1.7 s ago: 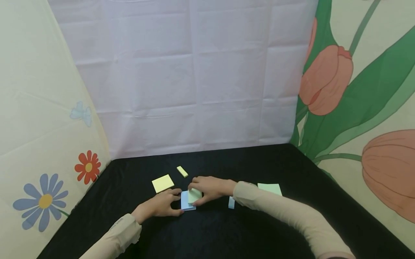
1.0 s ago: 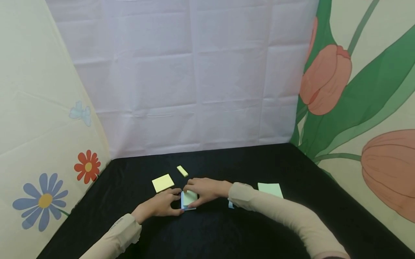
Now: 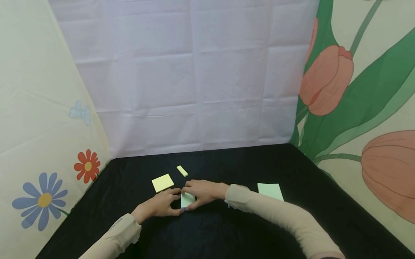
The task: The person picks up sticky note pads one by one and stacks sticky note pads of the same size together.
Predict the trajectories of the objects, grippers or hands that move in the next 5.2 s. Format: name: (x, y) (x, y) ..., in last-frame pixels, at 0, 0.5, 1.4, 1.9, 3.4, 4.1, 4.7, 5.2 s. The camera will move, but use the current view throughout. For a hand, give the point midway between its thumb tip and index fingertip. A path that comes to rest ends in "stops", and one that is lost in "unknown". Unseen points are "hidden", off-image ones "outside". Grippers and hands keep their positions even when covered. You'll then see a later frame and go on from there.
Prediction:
left hand: (192, 204) (192, 204) (191, 204) (191, 204) (187, 205) (186, 199) (187, 194) (188, 192)
right hand: (192, 203) (191, 201) (190, 202) (190, 202) (192, 200) (197, 196) (203, 195) (207, 195)

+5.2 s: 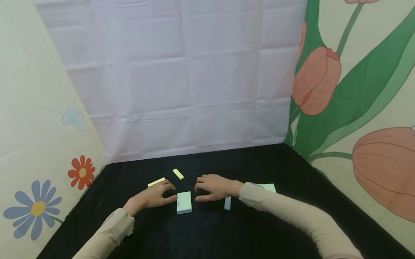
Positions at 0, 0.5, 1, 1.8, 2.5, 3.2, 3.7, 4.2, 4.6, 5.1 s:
left hand: (185, 194) (185, 193) (185, 191) (185, 189) (184, 187) (185, 186) (185, 184) (186, 181) stops
right hand: (204, 197) (208, 198) (210, 198) (215, 198) (219, 197) (224, 199) (226, 201) (228, 202) (229, 199) (233, 200)

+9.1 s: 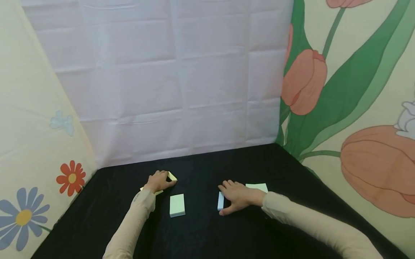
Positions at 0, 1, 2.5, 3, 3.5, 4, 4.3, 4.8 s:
narrow blue sticky note pad: (220, 201) (220, 199) (219, 203) (214, 202) (211, 201) (207, 202) (204, 203) (200, 202)
right hand: (227, 200) (225, 198) (224, 202) (219, 202) (217, 202) (212, 203) (210, 203) (206, 203)

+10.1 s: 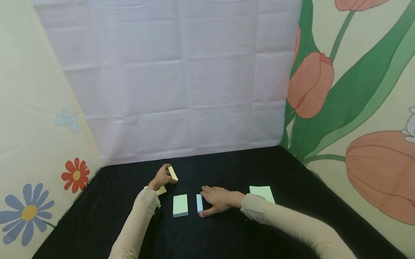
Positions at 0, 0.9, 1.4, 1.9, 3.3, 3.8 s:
narrow yellow sticky note pad: (172, 173) (175, 173) (176, 174) (178, 175) (186, 180) hidden
left hand: (181, 174) (181, 170) (182, 170) (184, 171) (192, 175) unknown

